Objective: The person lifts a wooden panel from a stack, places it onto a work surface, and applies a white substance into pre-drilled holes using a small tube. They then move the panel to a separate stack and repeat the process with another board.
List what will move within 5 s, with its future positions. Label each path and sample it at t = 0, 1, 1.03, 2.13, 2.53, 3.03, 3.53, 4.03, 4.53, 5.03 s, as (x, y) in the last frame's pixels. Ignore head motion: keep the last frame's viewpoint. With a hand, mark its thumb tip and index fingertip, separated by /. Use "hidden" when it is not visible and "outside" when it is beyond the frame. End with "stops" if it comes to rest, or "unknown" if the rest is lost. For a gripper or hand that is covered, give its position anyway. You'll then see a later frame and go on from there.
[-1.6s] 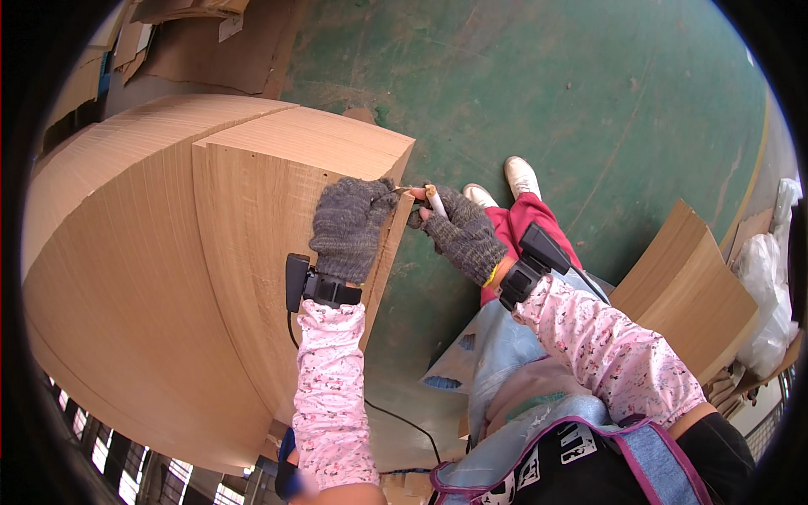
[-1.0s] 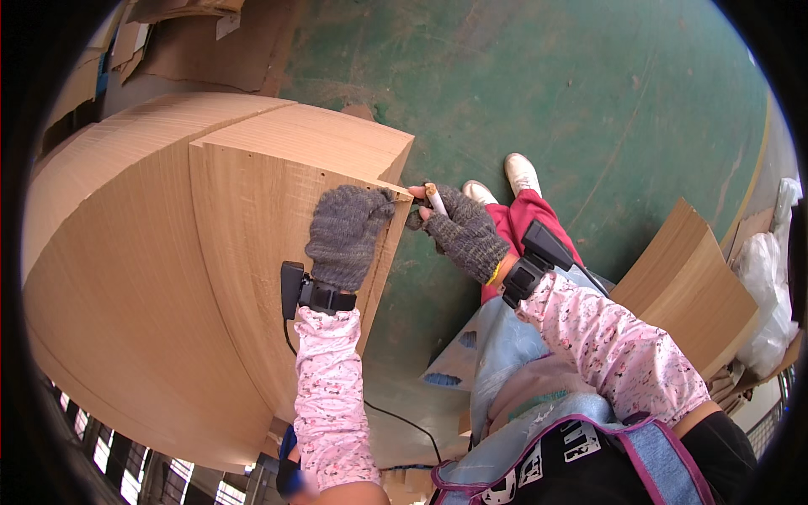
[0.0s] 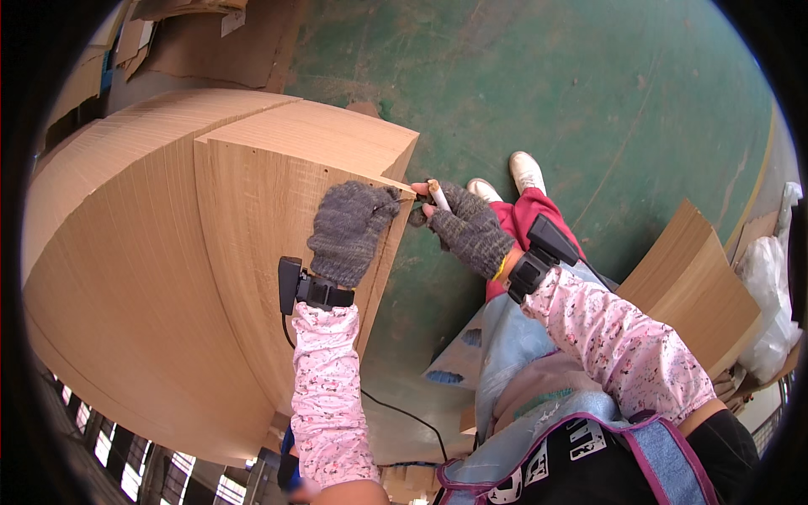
small metal scraper blade: (396, 196) hidden hidden hidden hidden hidden (392, 212) (378, 213) (355, 223) (274, 196)
left hand: (388, 207)/(385, 197) (388, 208)/(386, 199) (388, 209)/(386, 200) (388, 209)/(382, 205) (393, 221)/(388, 219) (394, 219)/(388, 219) (386, 225)/(385, 221) (381, 223)/(378, 230) (353, 232)/(359, 233) (274, 204)/(282, 209)
right hand: (426, 210)/(417, 194) (425, 210)/(416, 195) (425, 210)/(416, 195) (424, 210)/(414, 196) (424, 211)/(413, 198) (423, 211)/(413, 199) (420, 214)/(410, 202) (414, 213)/(420, 205) (436, 198)/(444, 196) (420, 219)/(428, 187)

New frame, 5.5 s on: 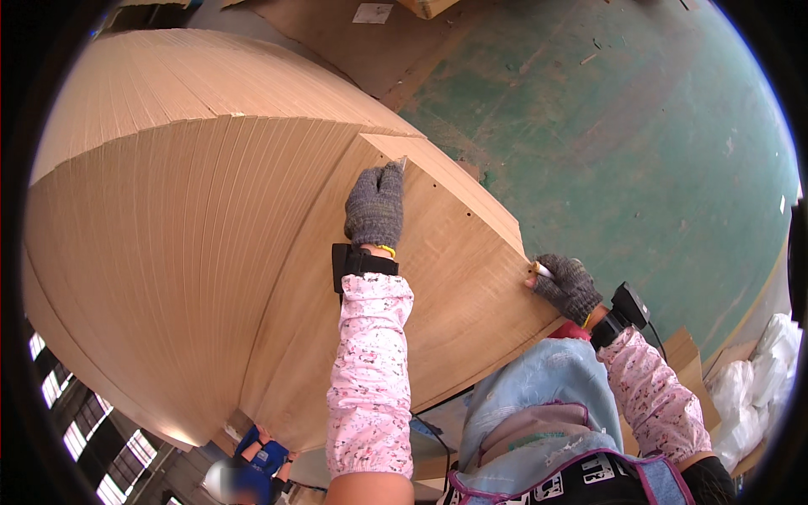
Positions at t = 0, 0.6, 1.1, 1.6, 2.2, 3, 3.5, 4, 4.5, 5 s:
small white tube: (540, 269) (447, 183) (430, 177) (421, 182) (431, 193) (440, 195) (444, 189) stops
left hand: (395, 165)/(389, 185) (399, 170)/(392, 183) (398, 175)/(393, 190) (388, 176)/(390, 192) (396, 183)/(393, 194) (398, 184)/(393, 182) (395, 182)/(391, 182) (392, 183)/(387, 183) (399, 183)/(391, 183) (401, 186)/(394, 184)
right hand: (529, 283)/(535, 265) (441, 199)/(442, 166) (429, 195)/(422, 160) (429, 197)/(421, 163) (432, 203)/(434, 177) (443, 209)/(432, 172) (439, 202)/(428, 171) stops

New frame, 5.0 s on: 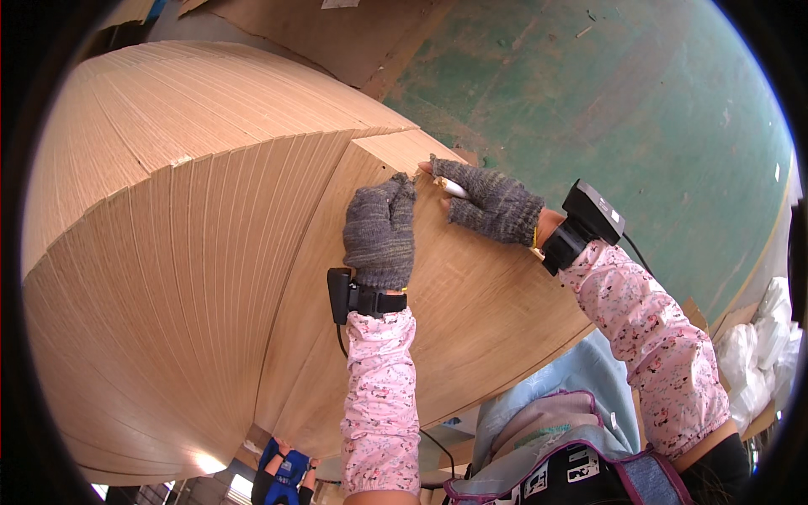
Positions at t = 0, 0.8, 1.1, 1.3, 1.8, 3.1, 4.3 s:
long light wood panel: (381, 338) (381, 338) (381, 338) (381, 338) (398, 358) (361, 369) (258, 376)
small white tube: (452, 188) (451, 186) (450, 187) (450, 186) (451, 184) (460, 172) hidden
small metal scraper blade: (413, 175) (409, 171) (414, 174) (409, 172) (372, 251) hidden hidden
left hand: (406, 191)/(397, 189) (405, 186)/(394, 185) (409, 190)/(398, 185) (404, 185)/(394, 183) (372, 261)/(372, 268) (484, 342)/(490, 339) (418, 353)/(422, 341)
right hand: (447, 205)/(430, 169) (446, 204)/(428, 168) (445, 206)/(430, 169) (444, 205)/(434, 167) (448, 201)/(431, 162) (456, 187)/(453, 166) (336, 225)/(333, 204)

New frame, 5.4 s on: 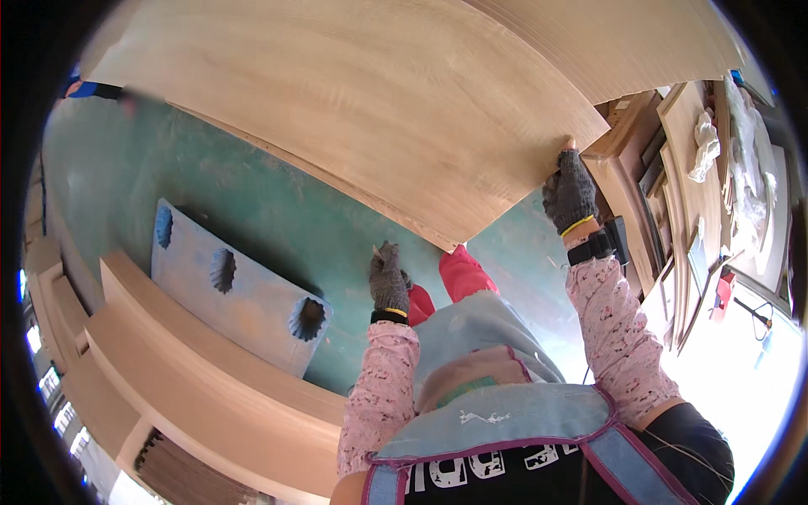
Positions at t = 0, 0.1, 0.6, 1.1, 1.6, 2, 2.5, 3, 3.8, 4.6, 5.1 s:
long light wood panel: (353, 95) (347, 96) (327, 106) (328, 131) stops
small white tube: hidden hidden hidden (519, 153) (544, 264) (460, 331) (456, 341) (457, 337) stops
small metal scraper blade: (376, 250) (380, 249) (385, 258) (402, 264) (419, 270) (432, 274) (433, 272) (429, 270) (432, 270) stops
left hand: (390, 247)/(391, 248) (394, 244)/(399, 244) (397, 252)/(404, 252) (405, 247)/(405, 258) (406, 289)/(414, 287) (430, 281)/(429, 285) (434, 279)/(434, 279) (429, 277)/(426, 281) (433, 278)/(425, 277) stops
right hand: (570, 141)/(561, 166) (565, 139)/(557, 164) (532, 123)/(530, 147) (519, 150)/(521, 174) (534, 261)/(528, 269) (454, 330)/(451, 337) (451, 340)/(447, 349) (450, 336)/(447, 345) (447, 337)/(444, 345) (447, 336)/(445, 339) (450, 337)/(449, 340)

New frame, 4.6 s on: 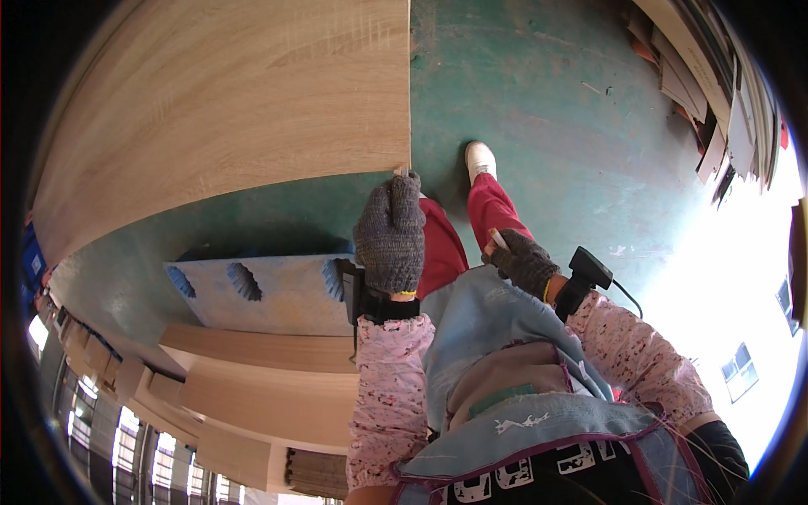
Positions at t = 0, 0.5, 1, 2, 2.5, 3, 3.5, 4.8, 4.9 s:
long light wood panel: (221, 101) (221, 101) (221, 101) (221, 101) (221, 101) (186, 86) (178, 105) (180, 263) (202, 295)
small white tube: (497, 240) (504, 236) (507, 236) (501, 230) (544, 124) outside outside (443, 49) (462, 133)
small metal scraper blade: (403, 170) (413, 174) (421, 169) (437, 178) (329, 243) hidden hidden hidden hidden
left hand: (405, 183)/(413, 184) (415, 189)/(415, 192) (418, 185)/(416, 186) (434, 189)/(424, 202) (344, 230)/(356, 223) (365, 191)/(379, 181) (369, 216)/(382, 198) (409, 331)/(413, 321) (412, 352)/(417, 339)
right hand: (489, 248)/(490, 251) (495, 246)/(497, 250) (498, 245)/(498, 249) (494, 241)/(495, 245) (524, 128)/(528, 142) outside outside (427, 84)/(437, 81) (449, 164)/(454, 151)

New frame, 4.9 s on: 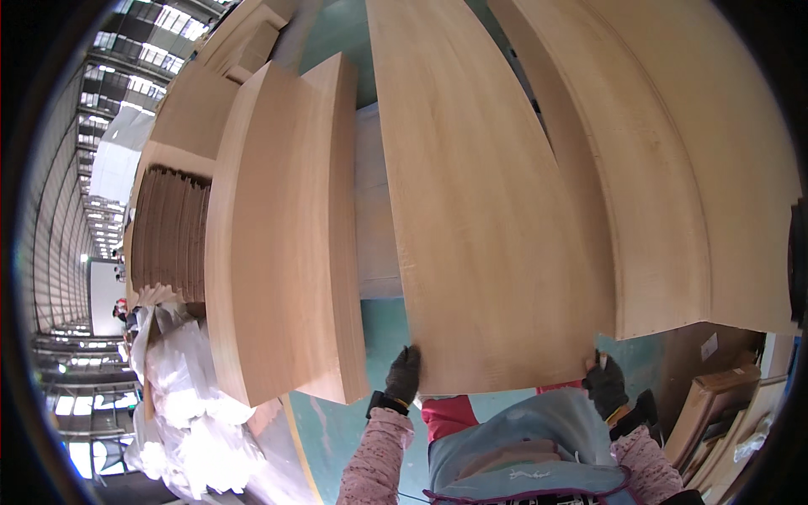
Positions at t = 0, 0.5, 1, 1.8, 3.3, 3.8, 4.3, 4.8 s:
long light wood panel: (470, 164) (390, 236) (352, 282) (357, 304) (360, 227) stops
small white tube: (602, 361) (452, 408) (424, 408) (399, 381) (562, 386) (626, 354) (581, 379) (551, 364)
left hand: (415, 348)/(414, 348) (348, 377)/(348, 372) (327, 401)/(335, 400) (329, 405)/(336, 401) (417, 360)/(422, 362) (560, 335)/(551, 339) (595, 324)/(588, 328) (603, 322)/(593, 328)
right hand: (589, 358)/(588, 359) (443, 409)/(448, 407) (411, 410)/(418, 409) (389, 383)/(398, 382) (555, 382)/(554, 386) (623, 350)/(616, 352) (579, 370)/(574, 370) (551, 358)/(546, 359)

